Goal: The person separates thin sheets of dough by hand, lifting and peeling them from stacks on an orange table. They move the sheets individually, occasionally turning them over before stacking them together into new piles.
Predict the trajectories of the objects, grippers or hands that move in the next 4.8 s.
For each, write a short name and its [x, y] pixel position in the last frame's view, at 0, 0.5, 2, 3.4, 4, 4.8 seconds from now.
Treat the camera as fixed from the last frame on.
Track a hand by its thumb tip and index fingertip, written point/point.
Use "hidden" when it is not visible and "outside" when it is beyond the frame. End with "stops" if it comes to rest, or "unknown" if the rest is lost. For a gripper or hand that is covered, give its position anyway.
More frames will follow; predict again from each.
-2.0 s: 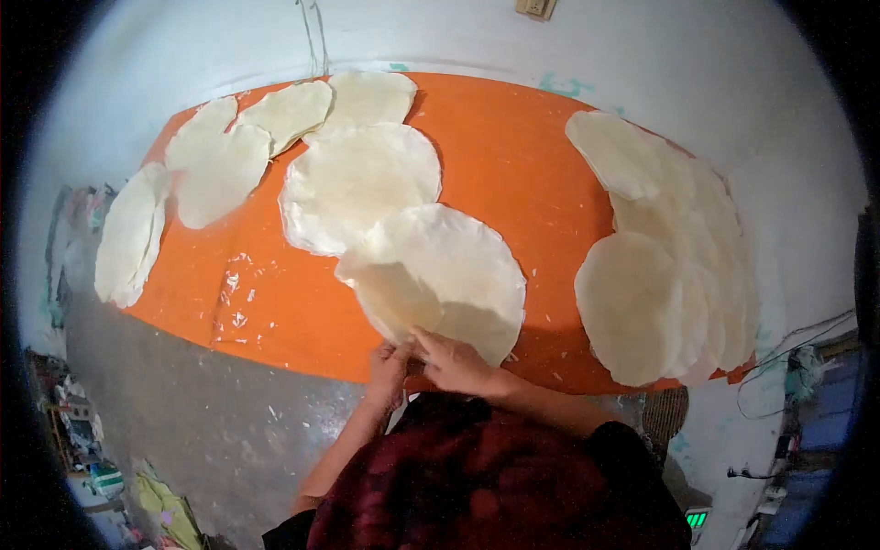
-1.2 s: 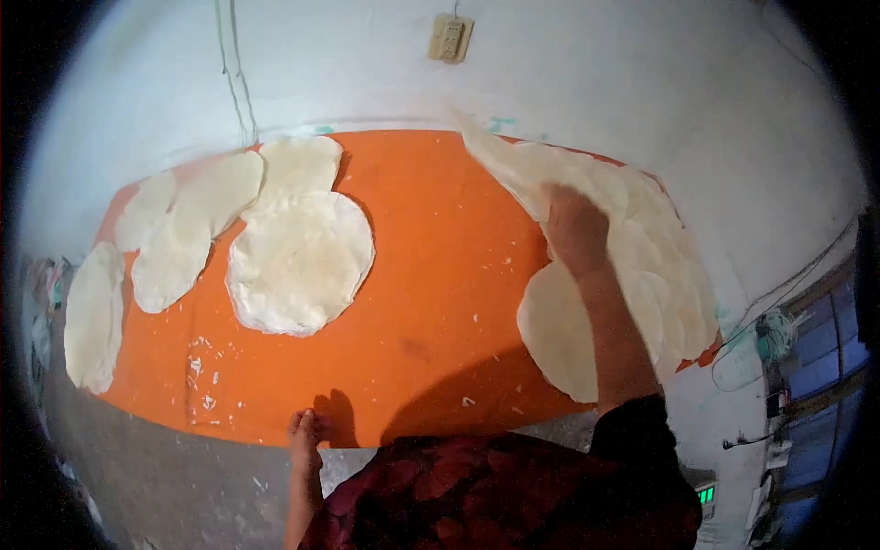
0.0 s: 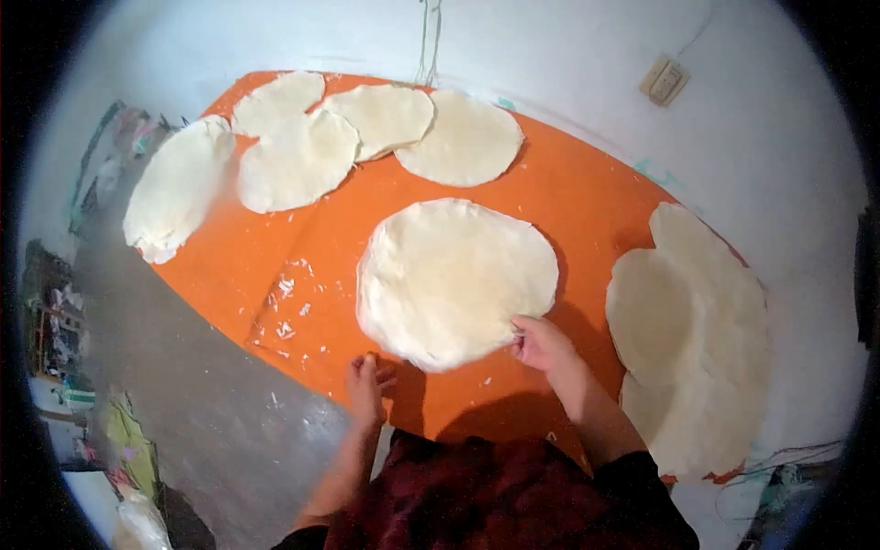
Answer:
round pale dough sheet: [455, 282] [469, 318] [481, 277] [702, 230] [636, 285] [631, 228]
round whitish dough sheet: hidden hidden [399, 340] [429, 346] stops
left hand: [370, 359]/[375, 353] [399, 337]/[417, 340] [361, 348]/[374, 343] [349, 342]/[355, 347] [343, 344]/[349, 342] [342, 351]/[347, 345]
right hand: [514, 317]/[513, 320] [480, 368]/[494, 344] [458, 336]/[459, 331] [770, 210]/[766, 201] [720, 247]/[712, 237] [521, 202]/[519, 201]

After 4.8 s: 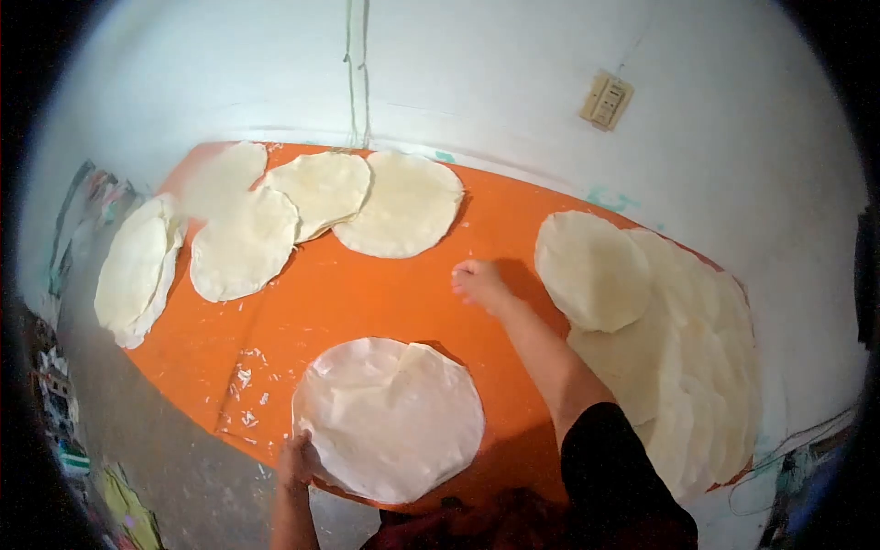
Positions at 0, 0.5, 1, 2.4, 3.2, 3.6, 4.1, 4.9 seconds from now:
round whitish dough sheet: [388, 419] [360, 407] [353, 405] [284, 491] [275, 488] [293, 475] [352, 428] [363, 430]
round pale dough sheet: [404, 205] [401, 203] [403, 239] [353, 419] [350, 421] [360, 417] [575, 325] [592, 439]
left hand: [303, 437]/[308, 430] [293, 441]/[300, 432] [293, 434]/[301, 425] [290, 453]/[303, 440] [297, 466]/[307, 453] [297, 455]/[303, 449] [288, 452]/[294, 454] [288, 451]/[296, 454]
right hand: [457, 273]/[457, 271] [429, 226]/[432, 230] [430, 278]/[432, 275] [317, 482]/[325, 453] [326, 466]/[324, 462] [332, 447]/[336, 440] [648, 284]/[648, 276] [575, 501]/[574, 496]

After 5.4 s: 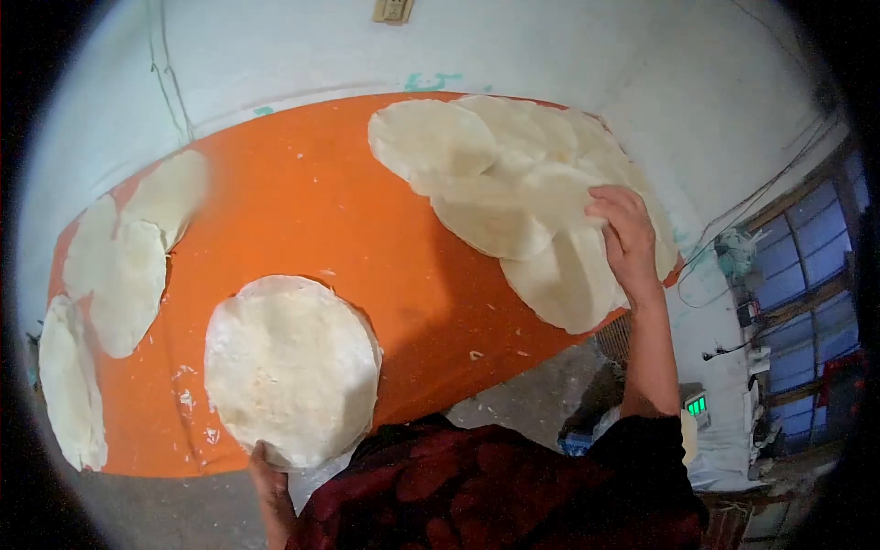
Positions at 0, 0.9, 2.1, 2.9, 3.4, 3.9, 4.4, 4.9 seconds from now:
round whitish dough sheet: [293, 371] [274, 360] [399, 203] [372, 208] stops
round pale dough sheet: [529, 209] [480, 300] stops
round pale dough sheet: [129, 289] [129, 289] [129, 289] [129, 289] [124, 290] [175, 306] [158, 195] [306, 152]
left hand: [259, 441]/[266, 434] [234, 417]/[253, 403] [259, 424]/[271, 421] [158, 467]/[163, 464] [151, 458]/[155, 455] [152, 430]/[144, 424] [155, 418]/[146, 412] [150, 409]/[138, 405]
right hand: [609, 223]/[595, 211] [312, 435]/[290, 403] [461, 262]/[450, 245] [165, 281]/[173, 282] [143, 272]/[147, 270] [214, 291]/[218, 290] [165, 131]/[167, 129] [283, 189]/[291, 183]

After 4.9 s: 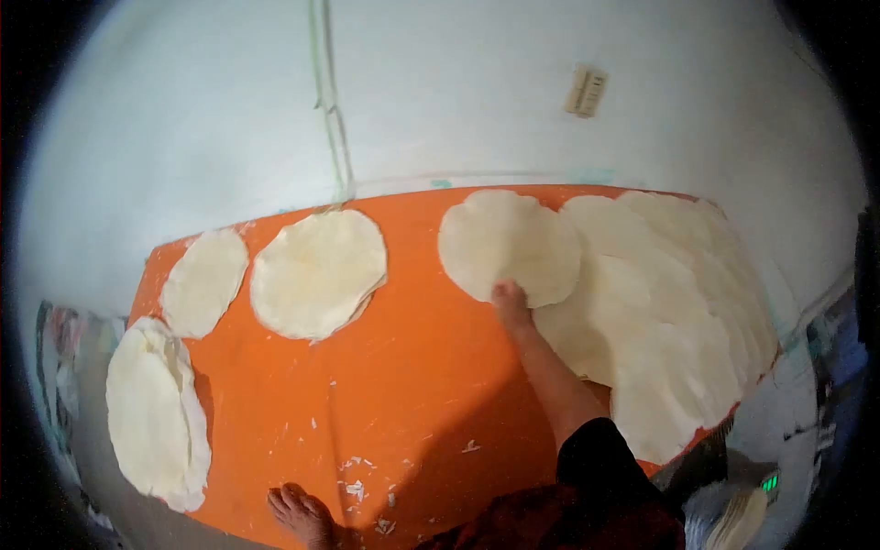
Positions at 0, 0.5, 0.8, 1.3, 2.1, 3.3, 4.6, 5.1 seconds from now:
round pale dough sheet: [319, 274] [313, 275] [316, 289] [331, 452] [325, 463] [478, 299] [508, 341] [508, 341]
round whitish dough sheet: hidden hidden hidden hidden [345, 512] [341, 462] [334, 480] [558, 384]
left hand: [305, 496]/[285, 488] [299, 499]/[280, 490] [298, 499]/[279, 490] [294, 523]/[311, 502] [319, 534]/[319, 514] [291, 511]/[296, 511] [299, 536]/[314, 528] [468, 518]/[472, 505]
right hand: [491, 288]/[495, 281] [333, 301]/[338, 302] [342, 330]/[344, 327] [301, 549]/outside [374, 533]/[366, 504] [527, 325]/[526, 310] [375, 461]/[383, 454] [660, 431]/[655, 432]

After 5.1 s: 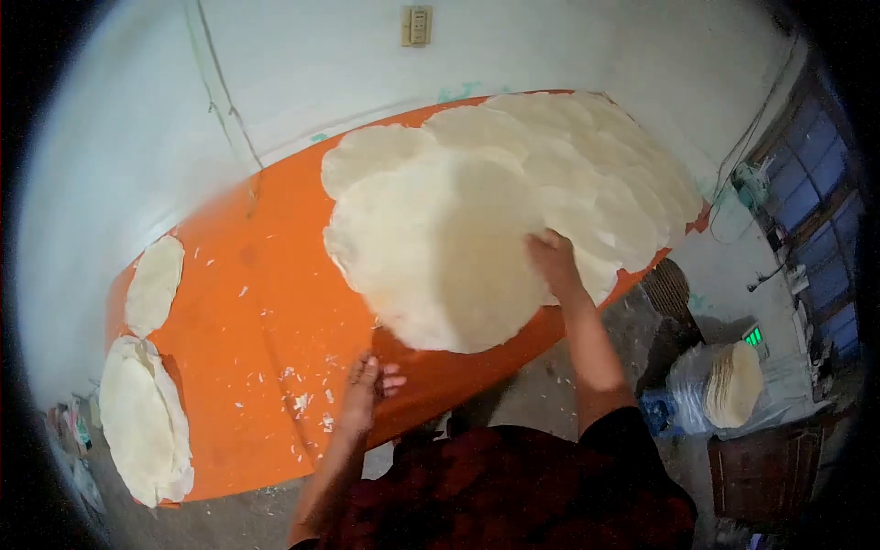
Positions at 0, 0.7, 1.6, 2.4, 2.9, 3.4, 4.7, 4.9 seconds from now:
round whitish dough sheet: [443, 250] [479, 270] [488, 277] stops
round pale dough sheet: [154, 285] [154, 285] [147, 292] [203, 321] [270, 376] [269, 372] [254, 376] [242, 372]
left hand: [368, 361]/[377, 357] [258, 454]/[260, 451] [222, 453]/[202, 443] [227, 453]/[211, 445] [256, 432]/[251, 420] [255, 420]/[260, 413] [227, 410]/[238, 404] [237, 406]/[243, 402]
right hand: [526, 239]/[523, 243] [384, 261]/[389, 255] [164, 292]/[169, 297] [236, 332]/[242, 327] [348, 391]/[348, 396] [303, 430]/[298, 413] [329, 371]/[337, 355] [274, 403]/[279, 371]

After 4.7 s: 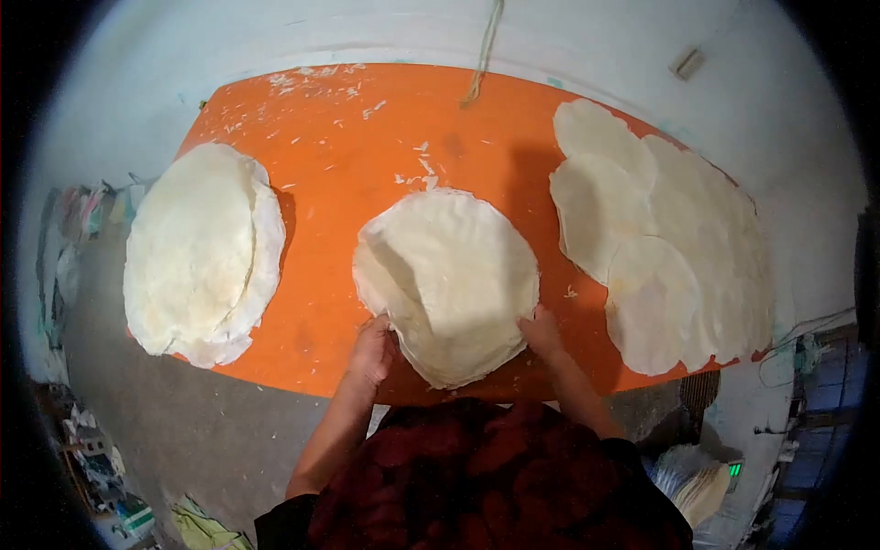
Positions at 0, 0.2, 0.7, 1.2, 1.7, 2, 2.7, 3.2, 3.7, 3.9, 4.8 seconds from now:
round pale dough sheet: [447, 286] [465, 284] [524, 297] [651, 250] [675, 293] [658, 307] [635, 322] stops
round whitish dough sheet: hidden [403, 286] [424, 315] [420, 296] [416, 292] [430, 297] [430, 297] [461, 323] [616, 155] [600, 176] [600, 143]
left hand: [387, 308]/[400, 305] [417, 313]/[424, 310] [362, 310]/[369, 308] [336, 304]/[347, 305] [332, 302]/[343, 301] [342, 325]/[362, 312] [373, 332]/[386, 328] [460, 303]/[481, 306] [667, 130]/[670, 151] [555, 215]/[580, 245] [420, 411]/[435, 411]
right hand: [517, 317]/[525, 304] [478, 332]/[493, 299] [554, 294]/[542, 284] [715, 261]/[711, 264] [658, 303]/[663, 297] [620, 330]/[626, 331] [558, 360]/[580, 334] [566, 376]/[564, 353] [724, 264]/[728, 245] [630, 246]/[624, 230] [471, 306]/[480, 280]

